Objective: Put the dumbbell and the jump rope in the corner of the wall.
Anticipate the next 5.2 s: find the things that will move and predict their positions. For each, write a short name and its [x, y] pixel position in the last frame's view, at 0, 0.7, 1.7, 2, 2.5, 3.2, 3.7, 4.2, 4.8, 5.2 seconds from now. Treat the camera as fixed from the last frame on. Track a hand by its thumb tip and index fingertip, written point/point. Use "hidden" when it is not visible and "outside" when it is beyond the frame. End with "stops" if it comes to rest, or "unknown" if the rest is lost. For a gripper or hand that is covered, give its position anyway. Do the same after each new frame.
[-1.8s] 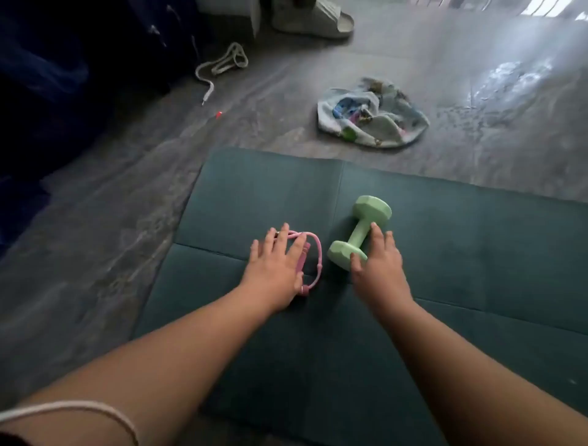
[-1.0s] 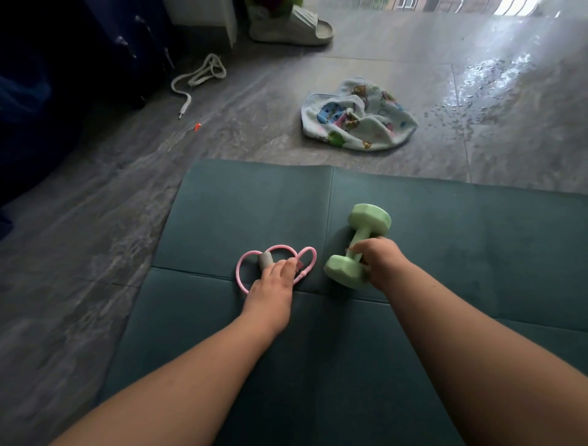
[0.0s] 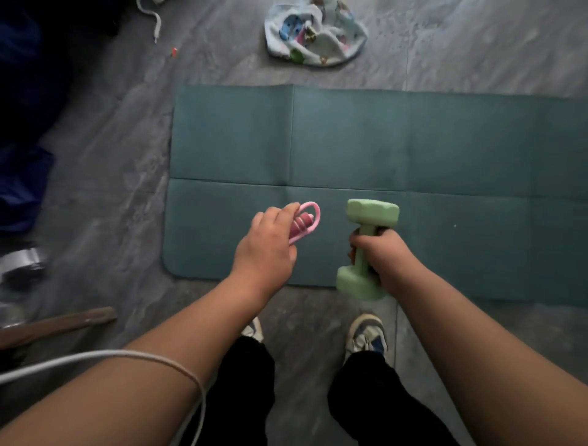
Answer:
light green dumbbell: [367, 248] hidden hidden hidden hidden hidden hidden hidden outside outside
pink jump rope: [301, 223] hidden hidden hidden hidden hidden hidden hidden outside outside

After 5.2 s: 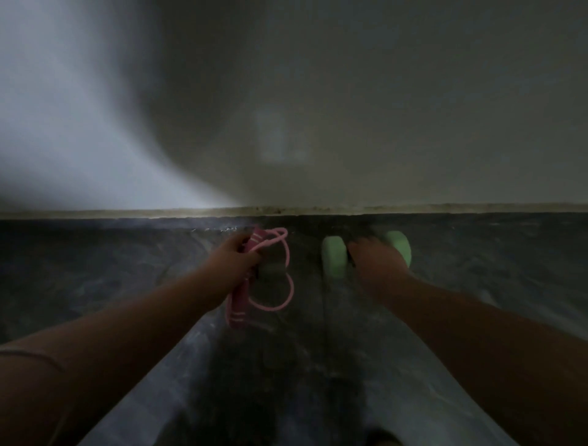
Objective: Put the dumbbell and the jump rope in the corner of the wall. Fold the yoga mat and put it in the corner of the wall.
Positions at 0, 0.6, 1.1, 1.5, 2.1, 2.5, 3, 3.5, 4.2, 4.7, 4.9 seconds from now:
pink jump rope: [260, 271] [252, 274] [222, 275] [210, 278] [232, 260] [237, 253] [234, 252] [188, 248] stops
left hand: [265, 252]/[264, 241] [261, 264]/[257, 242] [256, 255]/[249, 239] [227, 257]/[223, 237] [238, 263]/[230, 254] [241, 251]/[230, 249] [238, 251]/[232, 251] [204, 283]/[190, 267] unknown
right hand: [354, 262]/[349, 248] [352, 258]/[345, 242] [256, 247]/[260, 258] [260, 279]/[253, 269] [279, 252]/[290, 245] [279, 249]/[291, 251] [275, 255]/[290, 249] [245, 266]/[261, 256] unknown

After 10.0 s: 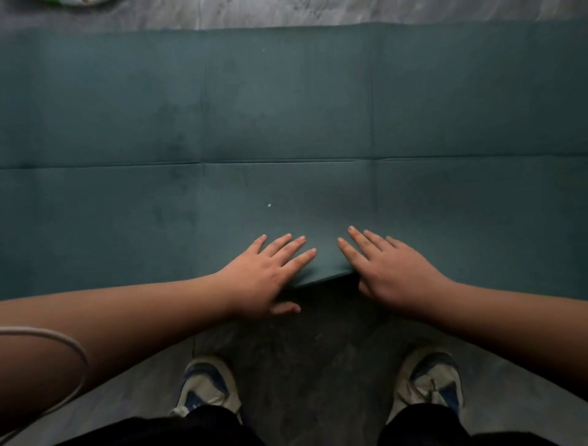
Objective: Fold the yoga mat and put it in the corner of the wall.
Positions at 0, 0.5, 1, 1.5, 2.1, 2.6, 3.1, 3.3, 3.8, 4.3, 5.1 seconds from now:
green foldable yoga mat: [289, 163] [292, 149] [292, 107] [287, 114] [290, 115] [294, 119] [292, 115] [291, 112] [300, 136] [303, 163] [374, 166]
left hand: [300, 303]/[314, 247] [254, 191]/[291, 161] [258, 85]/[288, 29] [284, 122]/[290, 71] [282, 123]/[282, 86] [281, 134]/[278, 102] [284, 146]/[289, 116] [277, 161]/[289, 126] [264, 183]/[302, 152] [272, 231]/[302, 199] [442, 177]/[472, 133]
right hand: [363, 281]/[349, 247] [380, 188]/[354, 143] [355, 134]/[328, 57] [344, 78]/[332, 10] [327, 117]/[333, 82] [325, 136]/[333, 104] [340, 158]/[333, 114] [357, 152]/[324, 116] [373, 184]/[339, 151] [373, 225]/[340, 193] [494, 173]/[511, 133]

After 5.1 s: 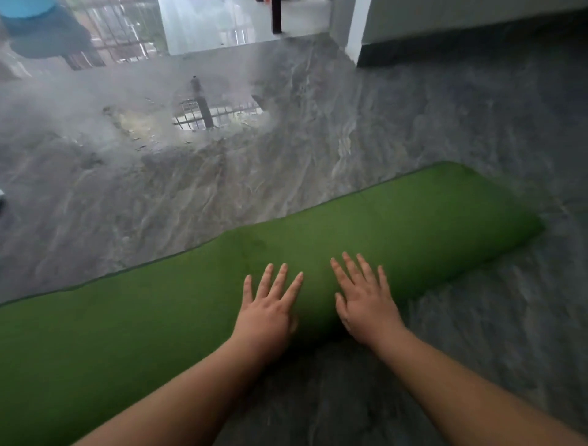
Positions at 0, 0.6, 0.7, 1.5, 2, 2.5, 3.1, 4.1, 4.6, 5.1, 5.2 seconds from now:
green foldable yoga mat: [266, 294] [317, 269] [314, 270] [323, 266] [223, 310] [195, 322] [196, 321] [193, 323] [100, 349] outside outside
left hand: [294, 312]/[300, 269] [353, 311]/[352, 279] [350, 314]/[349, 284] [339, 317]/[345, 278] [290, 355]/[286, 309] [247, 368]/[239, 320] [249, 368]/[247, 332] [245, 377]/[241, 333] [182, 357]/[163, 302] [76, 365]/[4, 318] [24, 380]/outside
right hand: [337, 293]/[335, 256] [423, 276]/[446, 263] [424, 274]/[453, 267] [431, 284]/[435, 261] [400, 306]/[394, 289] [277, 340]/[274, 302] [281, 355]/[282, 318] [303, 347]/[285, 312] [229, 321]/[229, 267] [72, 347]/[104, 277] [18, 361]/[61, 286]

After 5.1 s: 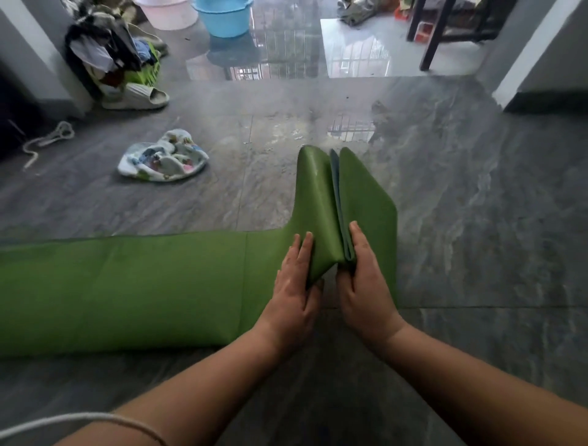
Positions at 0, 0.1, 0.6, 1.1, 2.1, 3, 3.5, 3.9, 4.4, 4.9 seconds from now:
green foldable yoga mat: [239, 280] [214, 284] [85, 282] [38, 283] [64, 291] [82, 290] [80, 293] [83, 292] [70, 286] [67, 264]
left hand: [319, 279]/[306, 232] [301, 274]/[285, 228] [155, 242]/[178, 214] [84, 245]/[99, 226] [121, 293]/[127, 260] [138, 319]/[141, 289] [80, 353]/[105, 321] [65, 345]/[95, 314] [62, 330]/[57, 286] [33, 296]/[18, 267]
right hand: [338, 263]/[351, 226] [313, 260]/[331, 223] [179, 260]/[212, 219] [109, 268]/[125, 231] [194, 271]/[205, 246] [197, 296]/[206, 269] [146, 362]/[145, 318] [128, 356]/[132, 312] [123, 318]/[118, 280] [125, 292]/[121, 249]

